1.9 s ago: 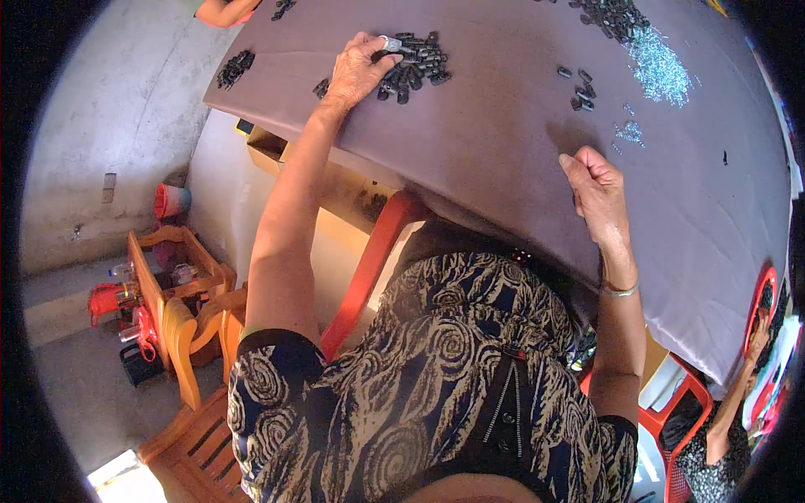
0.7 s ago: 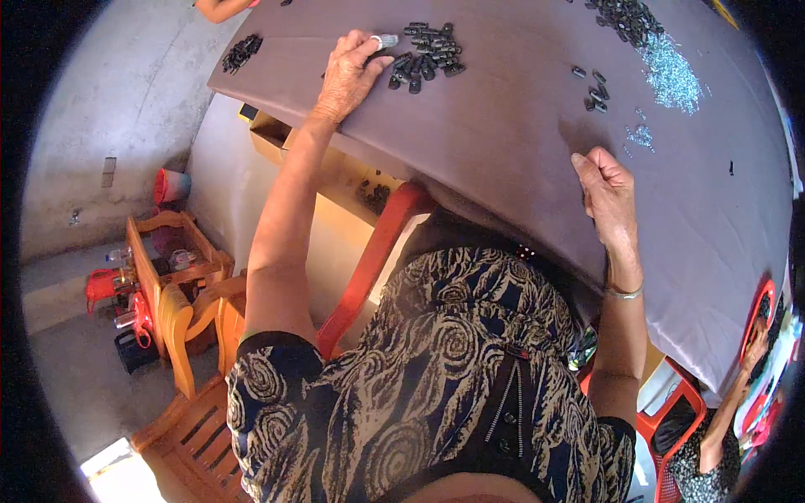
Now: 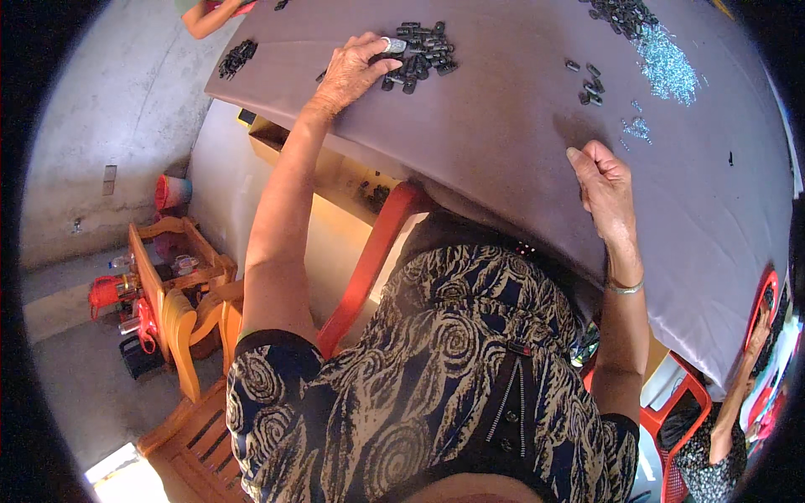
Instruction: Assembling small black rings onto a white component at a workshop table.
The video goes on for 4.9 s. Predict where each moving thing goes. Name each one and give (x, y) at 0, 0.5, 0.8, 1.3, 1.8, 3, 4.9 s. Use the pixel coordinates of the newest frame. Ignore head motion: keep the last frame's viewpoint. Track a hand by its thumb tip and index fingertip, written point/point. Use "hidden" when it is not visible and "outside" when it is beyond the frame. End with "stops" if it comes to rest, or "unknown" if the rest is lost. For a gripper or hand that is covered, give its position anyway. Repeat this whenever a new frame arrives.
left hand: (396, 66)/(390, 51) (396, 66)/(390, 49) (378, 60)/(376, 44) (394, 81)/(389, 68) (379, 81)/(377, 67) (429, 77)/(414, 57) (424, 61)/(418, 54)

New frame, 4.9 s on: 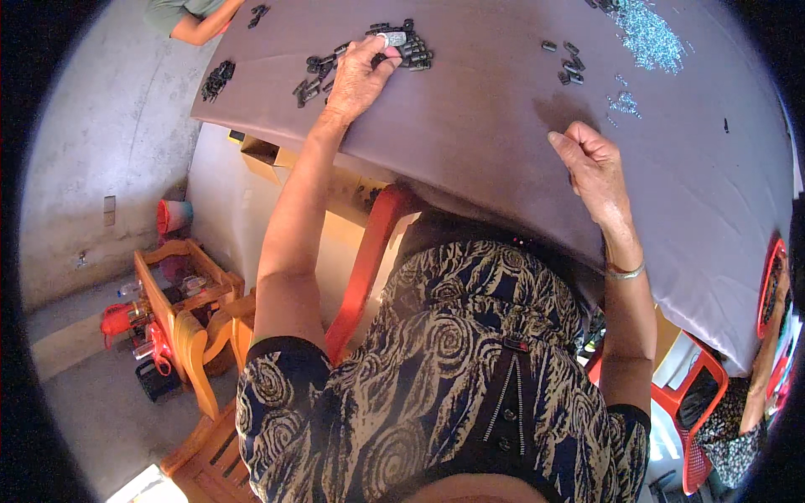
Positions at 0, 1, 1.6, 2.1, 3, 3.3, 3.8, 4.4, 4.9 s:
left hand: (398, 60)/(391, 54) (384, 49)/(374, 34) (377, 55)/(365, 39) (377, 32)/(376, 17) (387, 32)/(395, 20) (377, 37)/(379, 24) (404, 42)/(404, 27) (388, 44)/(386, 27) (412, 53)/(413, 37)
right hand: (554, 138)/(573, 161) (551, 138)/(574, 162) (552, 138)/(574, 163) (552, 138)/(573, 163) (551, 137)/(571, 163) (551, 138)/(570, 162) (550, 138)/(570, 162) (592, 117)/(603, 137) (581, 121)/(591, 137)

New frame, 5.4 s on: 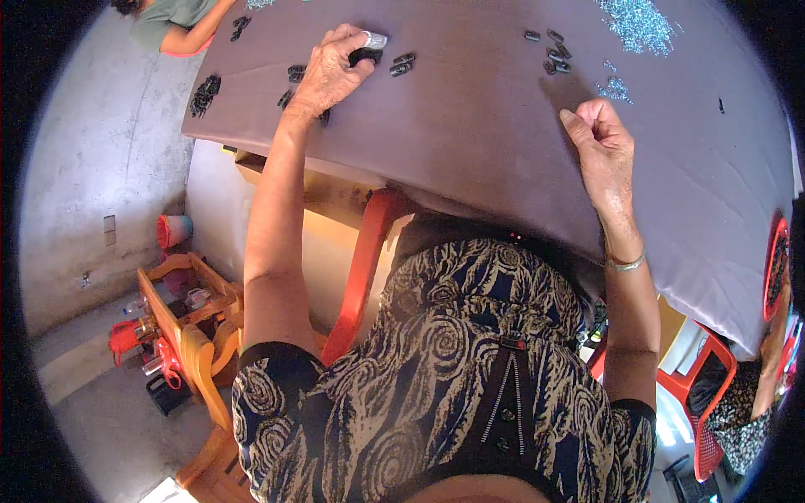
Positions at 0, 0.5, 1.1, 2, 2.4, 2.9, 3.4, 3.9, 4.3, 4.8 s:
open cardboard box: (338, 197) (338, 197) (338, 197) (338, 197) (338, 197) (338, 197) (338, 197) (338, 197) (359, 206) (358, 205)
bunch of assembled black plastic pieces: (314, 83) (314, 83) (314, 83) (300, 87) (301, 89) (300, 87) (326, 84) (326, 84) (326, 84) (303, 101)
left hand: (372, 62)/(374, 42) (383, 75)/(384, 62) (430, 59)/(424, 36) (380, 49)/(362, 34) (366, 49)/(356, 39) (358, 48)/(338, 35) (334, 47)/(301, 36) (276, 186)/(258, 198) (367, 232)/(354, 230) (374, 230)/(373, 234)
right hand: (565, 112)/(579, 130) (565, 114)/(580, 130) (560, 121)/(576, 135) (558, 124)/(578, 140) (555, 124)/(574, 137) (554, 125)/(573, 138) (553, 126)/(570, 138) (465, 131)/(478, 68) (380, 79)/(385, 18) (299, 105)/(292, 56)

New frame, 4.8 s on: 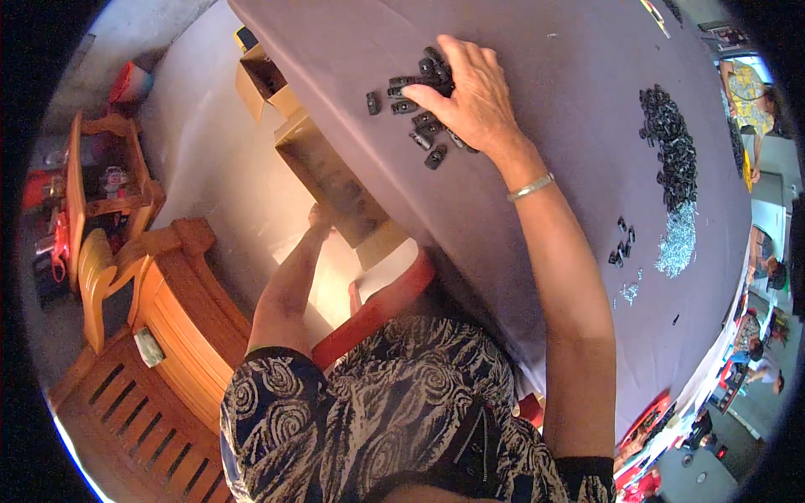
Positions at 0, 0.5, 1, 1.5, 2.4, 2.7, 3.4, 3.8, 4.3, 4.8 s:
open cardboard box: (335, 184) (328, 194) (329, 229) (335, 197) (336, 198) (344, 201) (441, 317) stops
bunch of assembled black plastic pieces: (425, 104) (364, 142) (349, 178) (344, 191) (352, 198) (354, 198) (387, 246) (387, 246) hidden hidden
left hand: (326, 206)/(320, 207) (322, 214)/(318, 205) (317, 213)/(310, 202) (334, 195)/(326, 190) (334, 187)/(322, 195) (328, 193)/(318, 202) (293, 156)/(264, 161) (387, 100)/(383, 87) (613, 297)/(608, 279) (587, 310)/(585, 312)
right hand: (403, 92)/(440, 36) (334, 136)/(342, 85) (291, 203)/(295, 160) (480, 122)/(483, 112) (494, 168)/(493, 168) (495, 166)/(496, 166) (492, 174)/(499, 173) (550, 258)/(557, 254) (567, 253)/(567, 251) (542, 283)/(536, 283)

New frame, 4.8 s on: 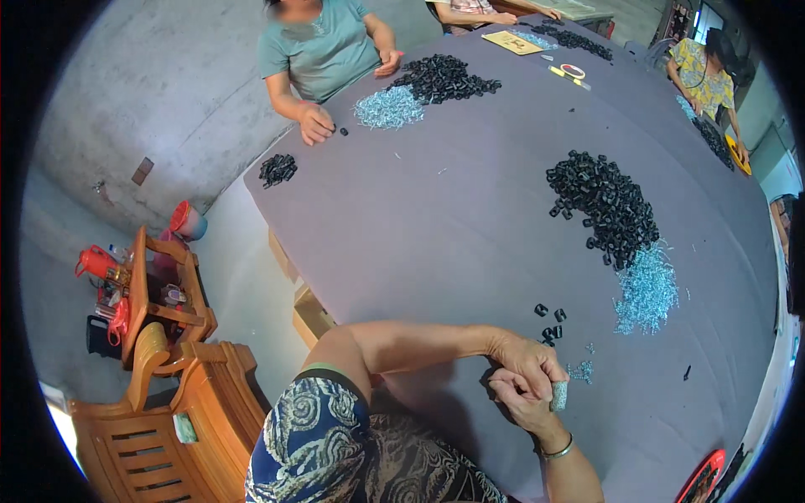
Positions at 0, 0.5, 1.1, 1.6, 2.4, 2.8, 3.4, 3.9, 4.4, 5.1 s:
handful of black plastic rings: hidden hidden hidden (603, 228) (552, 319) (548, 327) (551, 322) (527, 333) (532, 340) (509, 344)
left hand: (541, 403)/(547, 406) (554, 337)/(563, 334) (551, 331)/(560, 320) (545, 329)/(551, 316) (545, 295)/(547, 284) (534, 289)/(542, 282) (539, 287)/(544, 277) (542, 282)/(545, 278) (550, 297)/(551, 289) (549, 295)/(549, 293)
right hand: (493, 386)/(490, 388) (516, 351)/(519, 344) (601, 269)/(610, 265) (583, 217)/(596, 212) (546, 332)/(556, 316) (591, 269)/(592, 256) (561, 286)/(564, 277) (506, 335)/(519, 317) (582, 331)/(592, 314) (530, 340)/(539, 325)

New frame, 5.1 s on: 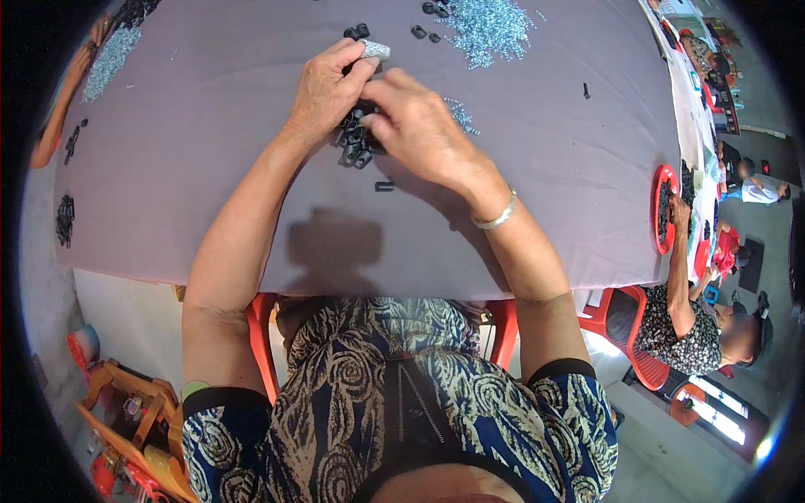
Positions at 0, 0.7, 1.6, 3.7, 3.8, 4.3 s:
left hand: (371, 59)/(370, 59) (377, 64)/(376, 60) (379, 65)/(369, 67) (381, 67)/(379, 60) (375, 87)/(378, 77) (325, 113)/(322, 81)
right hand: (379, 115)/(378, 93) (427, 118)/(422, 111) (468, 82)/(476, 72) (381, 118)/(375, 108) (395, 114)/(387, 101) (425, 133)/(425, 126)

